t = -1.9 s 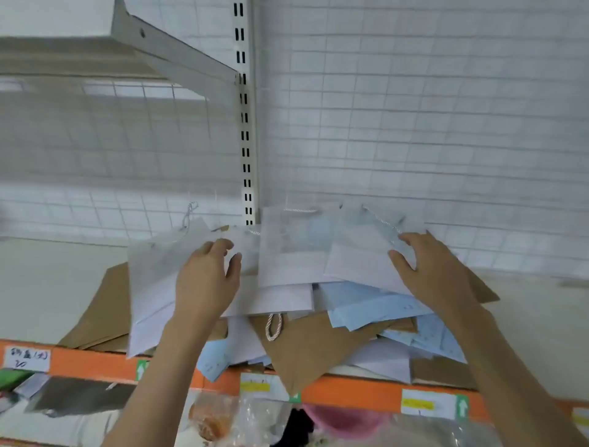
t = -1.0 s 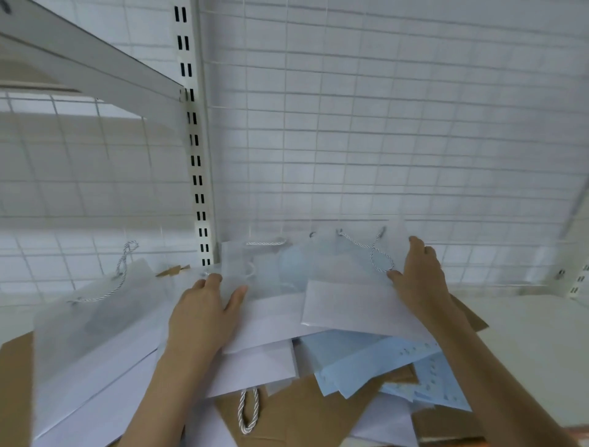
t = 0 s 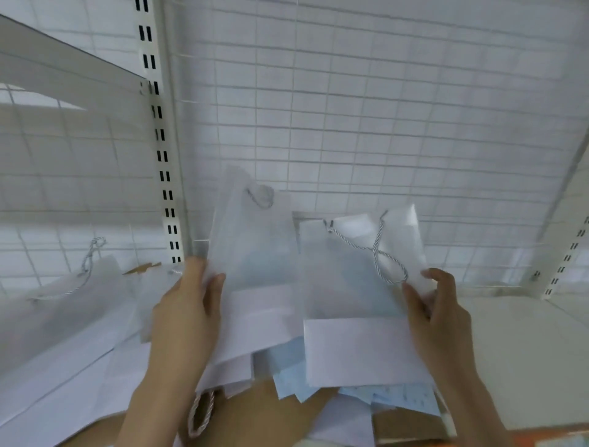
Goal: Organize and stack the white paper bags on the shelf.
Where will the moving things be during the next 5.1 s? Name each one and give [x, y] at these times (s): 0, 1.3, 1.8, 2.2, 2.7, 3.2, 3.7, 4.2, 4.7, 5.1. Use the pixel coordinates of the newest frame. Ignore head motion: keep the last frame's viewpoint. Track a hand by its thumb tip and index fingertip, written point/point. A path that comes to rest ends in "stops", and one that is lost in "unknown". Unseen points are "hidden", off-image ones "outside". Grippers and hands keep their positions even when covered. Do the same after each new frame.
translucent white gift bag: [364, 300] outside outside outside outside outside outside outside outside outside
translucent white gift bag: [255, 267] [551, 296] outside outside outside outside outside outside outside outside
left hand: [218, 275]/[209, 272] [516, 303]/[520, 308] outside outside outside outside outside outside outside outside
right hand: [405, 287]/[418, 275] outside outside outside outside outside outside outside outside outside

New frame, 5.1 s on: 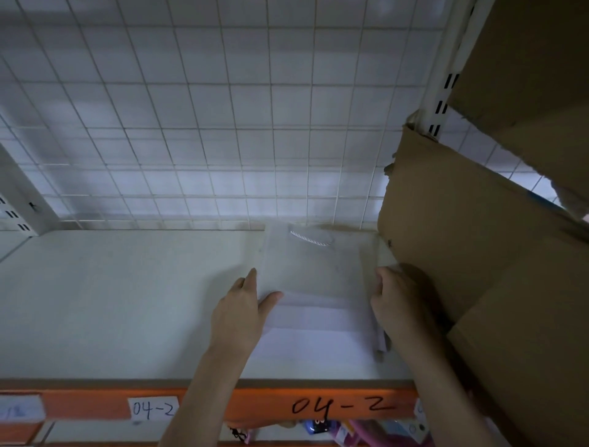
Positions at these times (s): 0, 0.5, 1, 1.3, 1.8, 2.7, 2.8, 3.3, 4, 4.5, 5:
translucent white gift bag: [315, 293] [316, 282] [305, 266] stops
left hand: [278, 284]/[250, 261] [282, 272]/[258, 258] [193, 302]/[183, 299] outside outside outside outside outside outside outside outside
right hand: [383, 282]/[377, 273] [387, 284]/[381, 281] [297, 283]/[297, 274] [149, 301]/[156, 286] [6, 316]/[17, 296] outside outside outside outside outside outside

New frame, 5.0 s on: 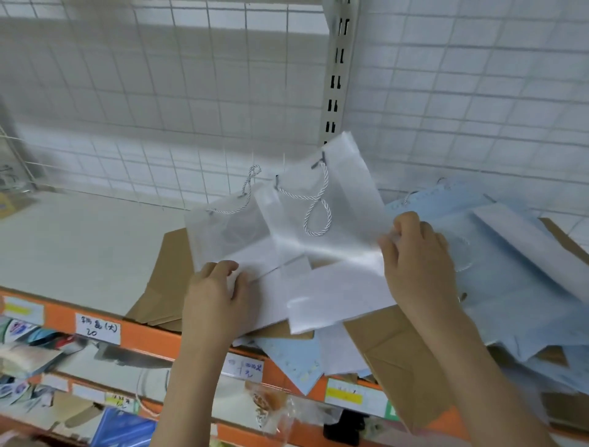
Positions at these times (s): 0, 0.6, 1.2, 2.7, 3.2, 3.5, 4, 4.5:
translucent white gift bag: [333, 235] [306, 249] [321, 232] outside outside outside outside outside
translucent white gift bag: [235, 249] [220, 236] [216, 212] outside outside outside outside outside
left hand: [239, 274]/[233, 265] [225, 255]/[184, 234] [203, 229]/[179, 199] outside outside outside outside outside
right hand: [384, 235]/[394, 231] [359, 252]/[374, 247] [381, 244]/[395, 237] outside outside outside outside outside

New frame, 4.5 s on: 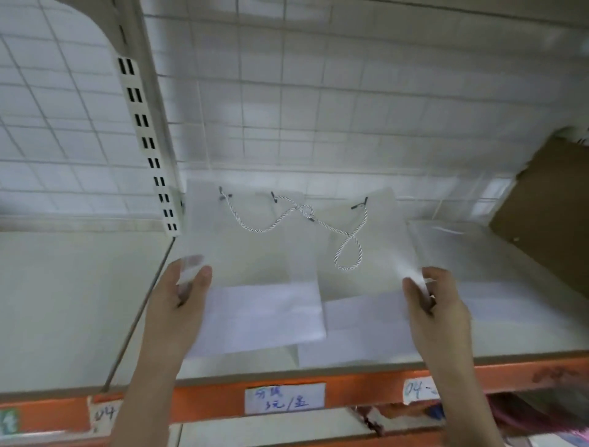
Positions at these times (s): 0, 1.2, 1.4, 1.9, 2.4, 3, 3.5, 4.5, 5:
translucent white gift bag: [359, 281] [491, 274] [483, 277] [526, 275] hidden hidden hidden hidden hidden
translucent white gift bag: [253, 269] [461, 249] [468, 259] [539, 260] [527, 270] [473, 270] hidden hidden hidden
left hand: [204, 266]/[204, 255] [373, 252]/[361, 238] [384, 260]/[366, 248] [446, 251]/[428, 242] [452, 263]/[425, 257] [196, 326]/[191, 325] outside outside outside
right hand: [408, 280]/[414, 273] [530, 268]/[539, 273] [520, 274]/[530, 287] [554, 259]/[550, 268] [535, 259]/[533, 262] [341, 295]/[342, 292] [201, 311]/[207, 290] outside outside

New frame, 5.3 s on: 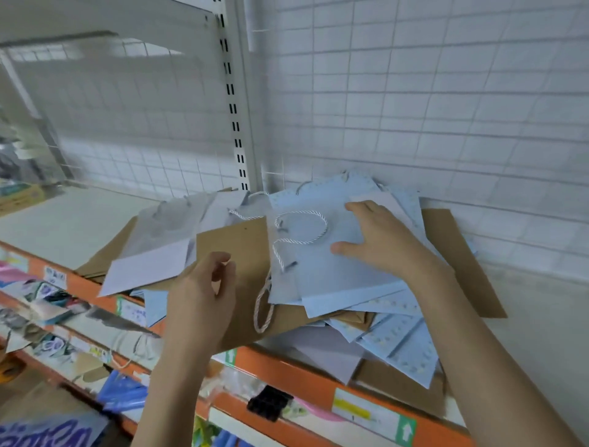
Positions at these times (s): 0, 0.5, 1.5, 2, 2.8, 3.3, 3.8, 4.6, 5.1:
translucent white gift bag: [336, 251] [338, 265] [221, 263] [224, 249] [292, 258] [529, 389] [587, 379] outside outside
translucent white gift bag: [156, 244] [156, 244] [157, 250] [138, 238] [168, 234] [376, 327] [440, 306] outside outside
left hand: [229, 264]/[230, 258] [256, 229]/[259, 227] [143, 237]/[132, 232] [130, 230]/[120, 218] [167, 222]/[156, 225] [350, 299]/[340, 272] [406, 282]/[397, 258] outside outside
right hand: [330, 241]/[343, 197] [314, 241]/[340, 201] [236, 220]/[257, 233] [240, 243]/[254, 229] [316, 255]/[351, 242] outside outside outside outside

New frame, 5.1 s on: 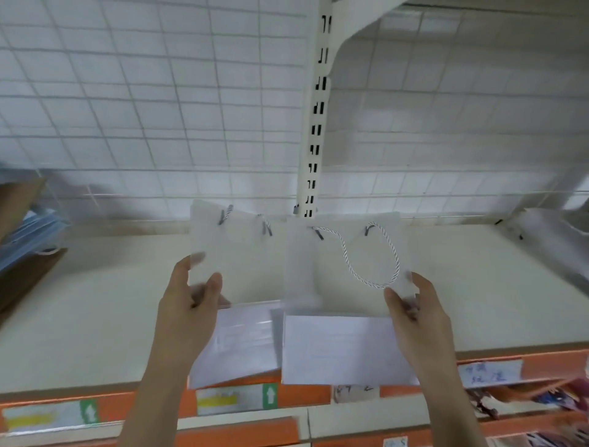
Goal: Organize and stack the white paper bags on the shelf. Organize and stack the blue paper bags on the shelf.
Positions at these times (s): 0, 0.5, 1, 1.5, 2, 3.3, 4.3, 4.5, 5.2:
translucent white gift bag: [350, 300] [543, 297] [574, 266] outside outside outside hidden hidden hidden
translucent white gift bag: [241, 290] [377, 270] [525, 231] outside [568, 263] [548, 278] hidden hidden hidden
left hand: [217, 272]/[210, 251] [304, 258]/[278, 236] [406, 226]/[397, 206] [518, 227]/[490, 209] [494, 255]/[457, 245] [325, 314]/[308, 298] outside outside outside
right hand: [389, 289]/[403, 269] [537, 278]/[541, 258] [561, 256]/[567, 238] outside outside [452, 279]/[449, 266] outside outside outside

